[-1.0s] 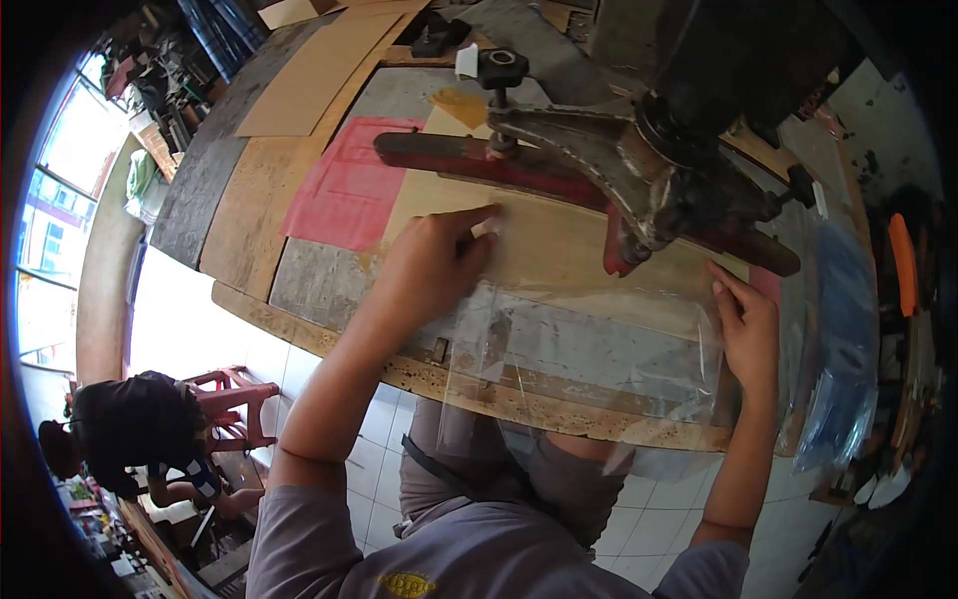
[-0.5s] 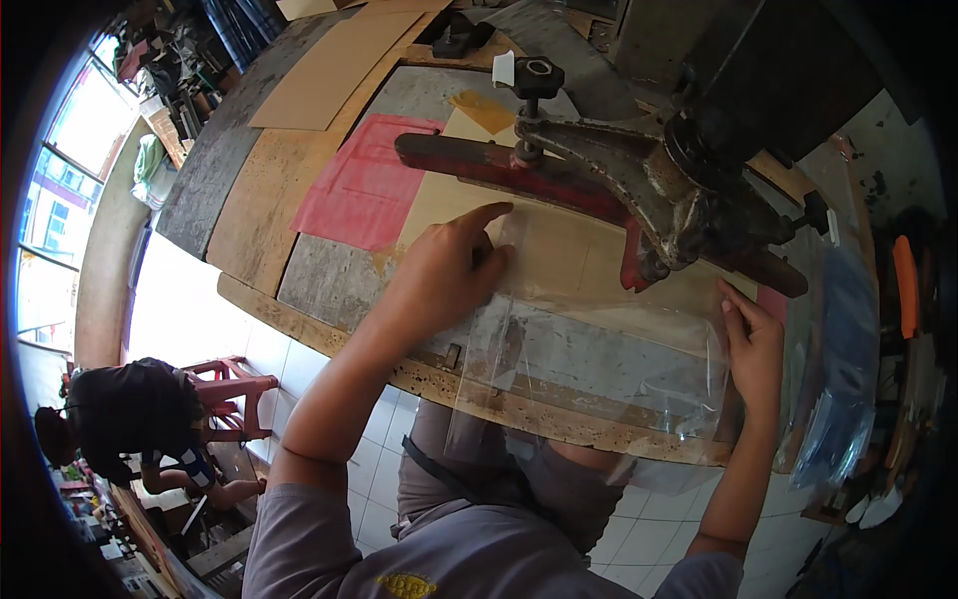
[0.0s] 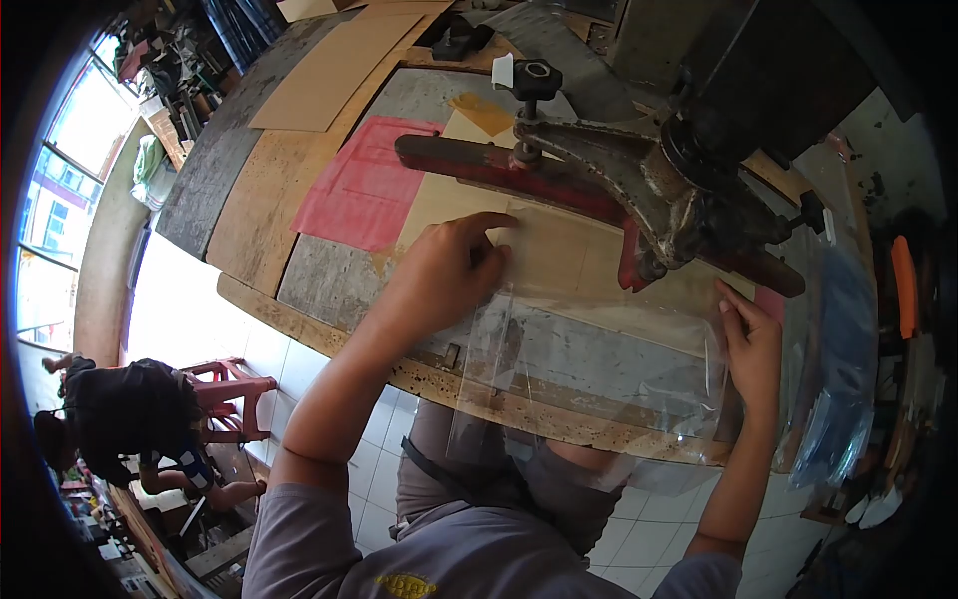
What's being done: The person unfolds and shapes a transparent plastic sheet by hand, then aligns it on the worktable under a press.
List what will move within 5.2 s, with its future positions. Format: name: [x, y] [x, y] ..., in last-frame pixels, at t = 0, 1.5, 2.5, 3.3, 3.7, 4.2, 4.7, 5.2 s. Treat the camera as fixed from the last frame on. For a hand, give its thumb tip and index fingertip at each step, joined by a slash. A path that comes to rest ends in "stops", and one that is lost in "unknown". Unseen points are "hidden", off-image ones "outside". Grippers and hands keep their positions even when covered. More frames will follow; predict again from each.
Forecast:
left hand: [496, 251]/[507, 220] [498, 247]/[511, 214] [498, 247]/[512, 212] [500, 248]/[508, 216] [498, 246]/[512, 212] [500, 249]/[508, 217] [499, 249]/[508, 220] [412, 397]/[394, 368]
right hand: [725, 304]/[722, 282] [726, 303]/[724, 281] [726, 304]/[723, 283] [726, 305]/[722, 284] [726, 303]/[724, 283] [726, 302]/[724, 280] [729, 312]/[724, 293] [734, 470]/[754, 439]

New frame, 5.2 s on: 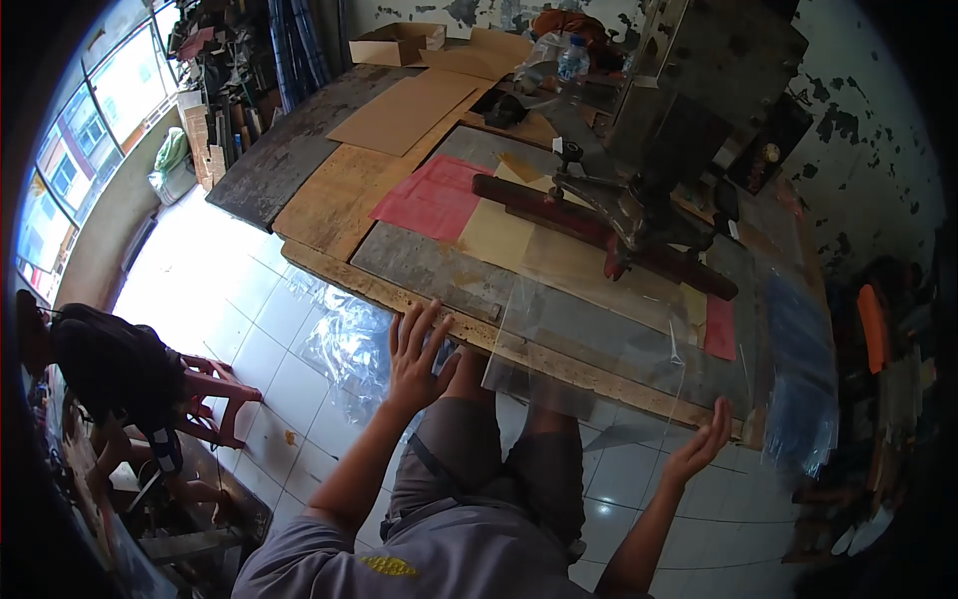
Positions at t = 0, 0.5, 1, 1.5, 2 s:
left hand: [454, 348]/[450, 316] [468, 339]/[438, 323] [471, 340]/[436, 323] [469, 340]/[436, 323] [485, 358]/[455, 336]
right hand: [707, 422]/[719, 398] [684, 433]/[716, 415] [686, 432]/[715, 415] [684, 432]/[713, 416] [676, 459]/[714, 425]

